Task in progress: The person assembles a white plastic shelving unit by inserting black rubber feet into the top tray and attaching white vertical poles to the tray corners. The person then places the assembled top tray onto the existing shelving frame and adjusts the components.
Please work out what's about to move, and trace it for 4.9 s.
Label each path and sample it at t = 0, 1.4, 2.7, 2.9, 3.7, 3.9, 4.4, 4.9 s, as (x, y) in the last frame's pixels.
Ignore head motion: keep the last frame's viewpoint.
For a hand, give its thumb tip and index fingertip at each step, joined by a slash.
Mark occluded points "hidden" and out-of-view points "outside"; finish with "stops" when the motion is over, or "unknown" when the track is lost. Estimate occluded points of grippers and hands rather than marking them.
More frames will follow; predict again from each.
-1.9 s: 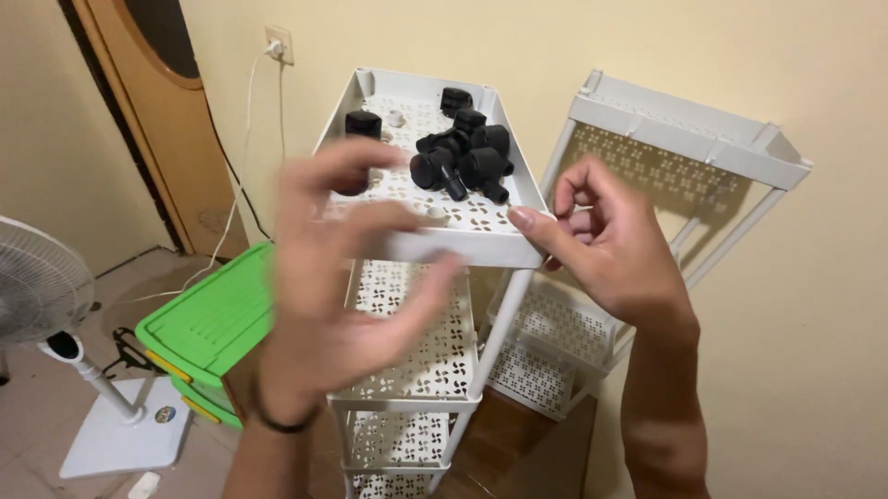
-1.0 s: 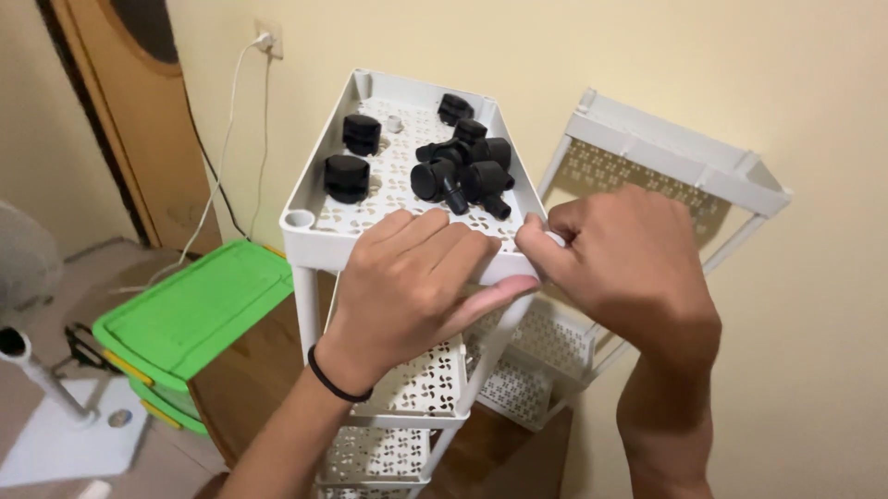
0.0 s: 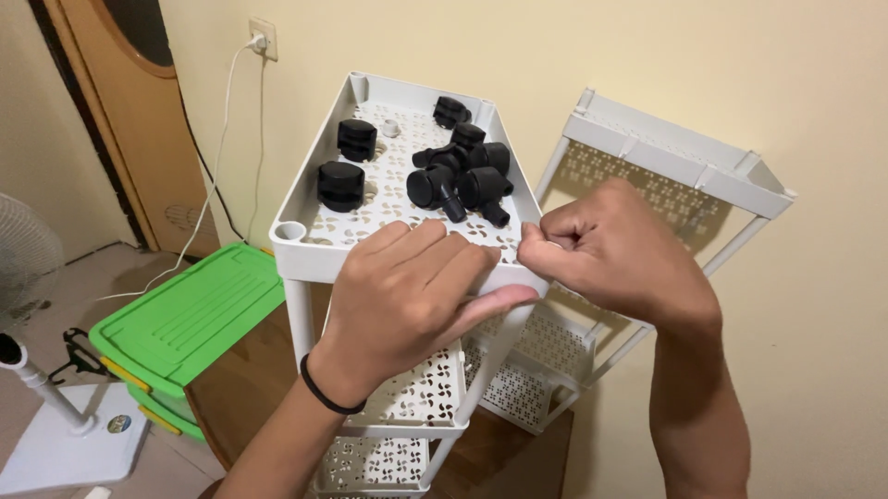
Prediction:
white four-tier shelving unit: (400, 288) (394, 286) (385, 284) (383, 285) (385, 280) (379, 278) (366, 281) (377, 295)
small white plastic cap: hidden (541, 253) (292, 155) stops
left hand: (531, 299)/(474, 269) (507, 310)/(454, 278) (537, 334)/(469, 264) (536, 319)/(482, 259) (386, 263)/(342, 184) (322, 242)/(281, 161) (198, 189)/(135, 143) (305, 213)/(278, 157)
right hand: (530, 241)/(569, 281) (524, 253)/(556, 288) (479, 160)/(465, 151) (516, 127)/(512, 134) (526, 161)/(547, 127) (540, 167)/(554, 139) (537, 222)/(557, 186) (531, 257)/(562, 218)

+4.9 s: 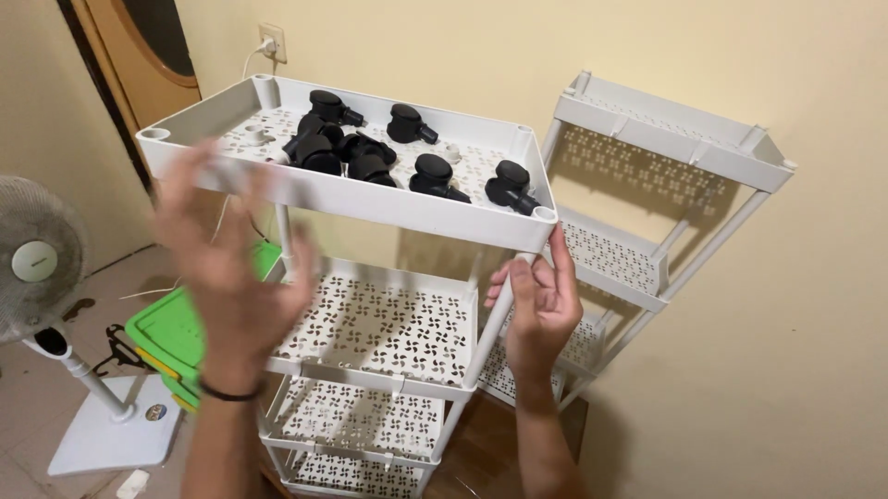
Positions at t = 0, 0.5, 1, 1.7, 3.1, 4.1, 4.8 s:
left hand: (296, 217)/(264, 165) (504, 226)/(553, 197) (504, 245)/(563, 230) (503, 240)/(563, 233) (514, 231)/(569, 221) (559, 266)/(548, 203) (562, 280)/(552, 222)
right hand: (520, 262)/(555, 225) (532, 263)/(566, 220) (522, 264)/(570, 222) (524, 269)/(565, 230) (534, 269)/(573, 230) (563, 282)/(580, 273) (524, 257)/(520, 236)

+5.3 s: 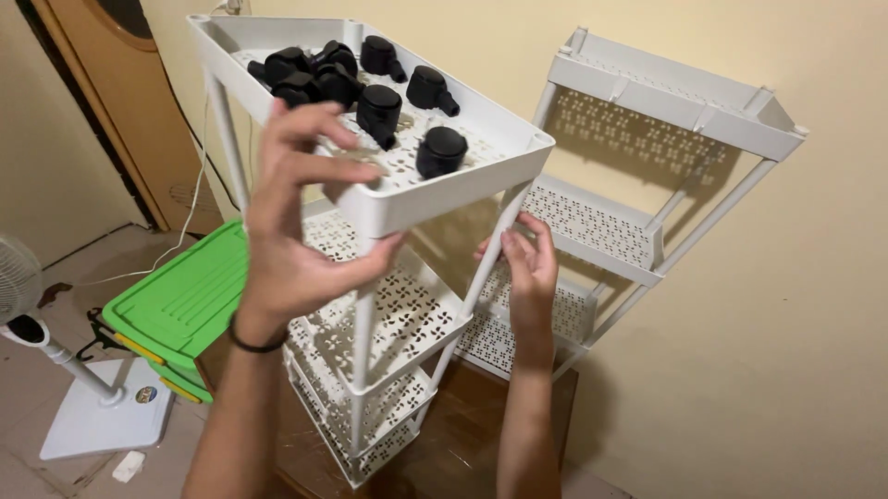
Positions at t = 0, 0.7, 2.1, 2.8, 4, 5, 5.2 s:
white four-tier shelving unit: (375, 263) (312, 269) (329, 271) (331, 267) (351, 254) (345, 245) (338, 236)
left hand: (392, 244)/(364, 181) (212, 195)/(141, 118) (392, 211)/(437, 190) (386, 206)/(429, 188) (478, 228)/(472, 165) (305, 218)/(267, 150) (208, 181)/(148, 115)
right hand: (508, 233)/(509, 215) (426, 254)/(491, 193) (455, 232)/(506, 185) (451, 231)/(500, 184) (447, 196)/(428, 178) (474, 164)/(488, 141) (484, 174)/(518, 139)

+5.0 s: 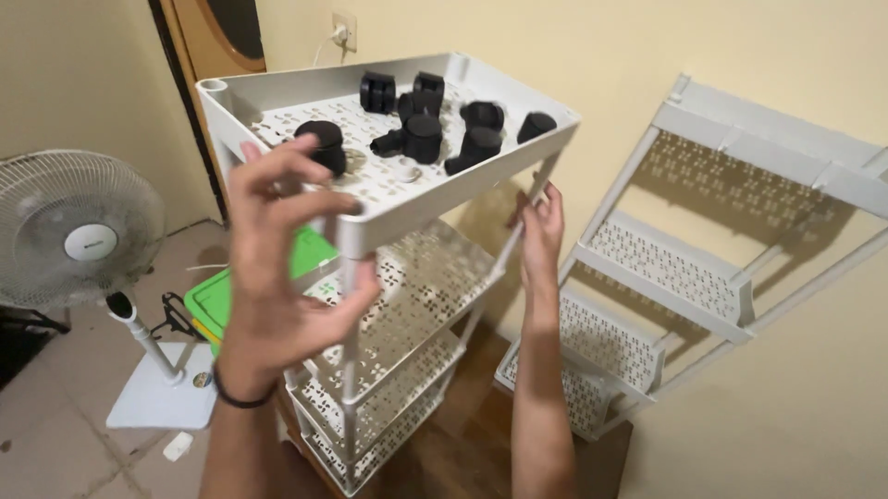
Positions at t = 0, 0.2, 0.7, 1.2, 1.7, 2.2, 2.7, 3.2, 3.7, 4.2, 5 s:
white four-tier shelving unit: (395, 277) (393, 270) (400, 286) (415, 304) (420, 312) (414, 313) (412, 314) (416, 316) (415, 309) (398, 308) (410, 297)
left hand: (371, 258)/(344, 192) (285, 217)/(242, 157) (220, 201)/(187, 139) (558, 320)/(592, 264) (586, 311)/(615, 266) (574, 310)/(595, 263) (580, 309)/(601, 264) (596, 305)/(610, 254) (586, 296)/(605, 245) (636, 318)/(564, 242) (464, 293)/(411, 216)
right hand: (524, 200)/(539, 178) (536, 213)/(573, 180) (576, 257)/(613, 218) (602, 310)/(642, 263) (603, 318)/(651, 271) (595, 319)/(635, 271) (594, 321)/(638, 277) (607, 317)/(652, 273) (619, 307)/(635, 261) (575, 263)/(564, 233) (525, 257)/(537, 229)

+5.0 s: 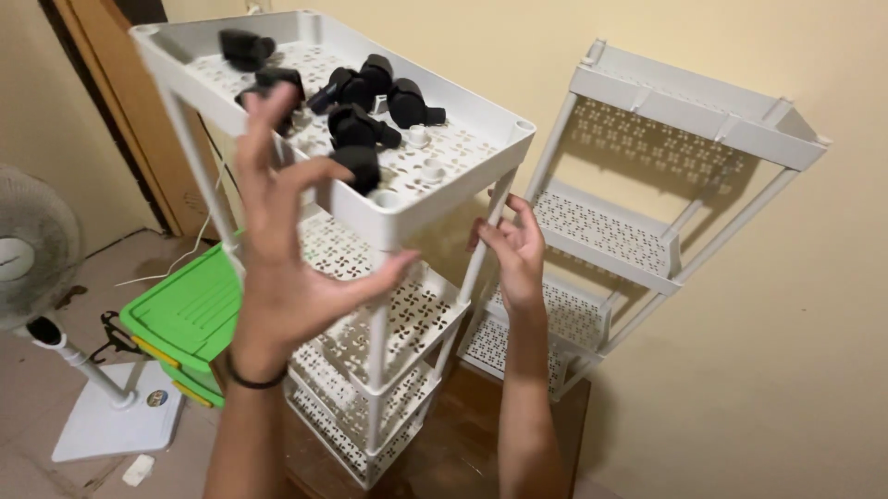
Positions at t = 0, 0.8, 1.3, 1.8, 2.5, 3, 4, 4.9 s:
white four-tier shelving unit: (361, 263) (331, 265) (319, 261) (303, 240) (300, 240) (298, 240) (305, 236) (354, 267)
left hand: (405, 252)/(344, 174) (209, 171)/(173, 101) (344, 225)/(319, 155) (353, 231)/(347, 178) (352, 230)/(349, 179) (351, 231)/(341, 165) (415, 230)/(381, 165) (221, 199)/(105, 106)
right hand: (479, 223)/(492, 196) (409, 260)/(472, 191) (406, 240)/(452, 188) (396, 246)/(455, 199) (398, 245)/(463, 204) (410, 249)/(455, 204) (434, 194)/(399, 158) (481, 233)/(510, 202)

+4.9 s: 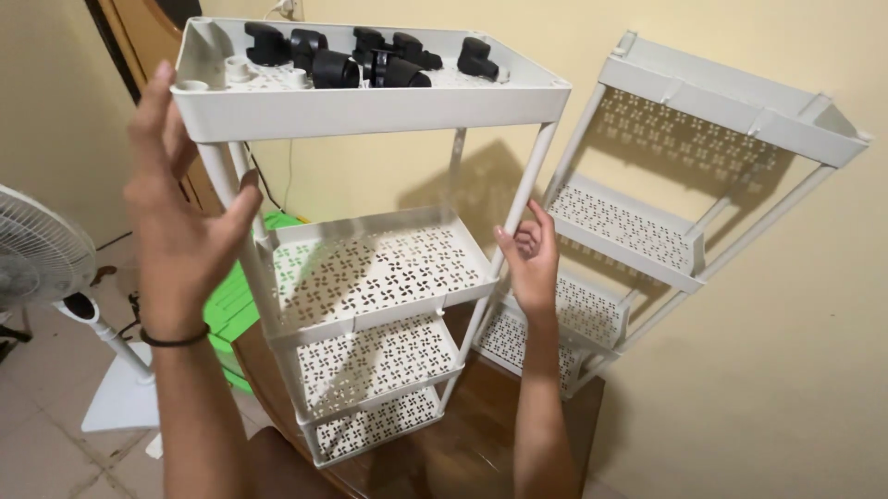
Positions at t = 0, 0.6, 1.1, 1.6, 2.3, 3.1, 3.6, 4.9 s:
white four-tier shelving unit: (377, 256) (377, 265) (382, 263) (382, 232) (381, 220) (378, 229) (385, 230) (380, 224)
left hand: (259, 182)/(168, 82) (234, 194)/(147, 90) (248, 196)/(171, 91) (260, 163)/(195, 62) (249, 85)/(220, 23) (253, 62)/(260, 51) (202, 15)/(251, 42) outside/(287, 30)
right hand: (498, 232)/(527, 203) (525, 200)/(516, 201) (532, 197)/(521, 207) (525, 174)/(516, 186) (583, 101)/(587, 76) (583, 91)/(565, 61) (584, 88)/(562, 70) (581, 77)/(560, 64)

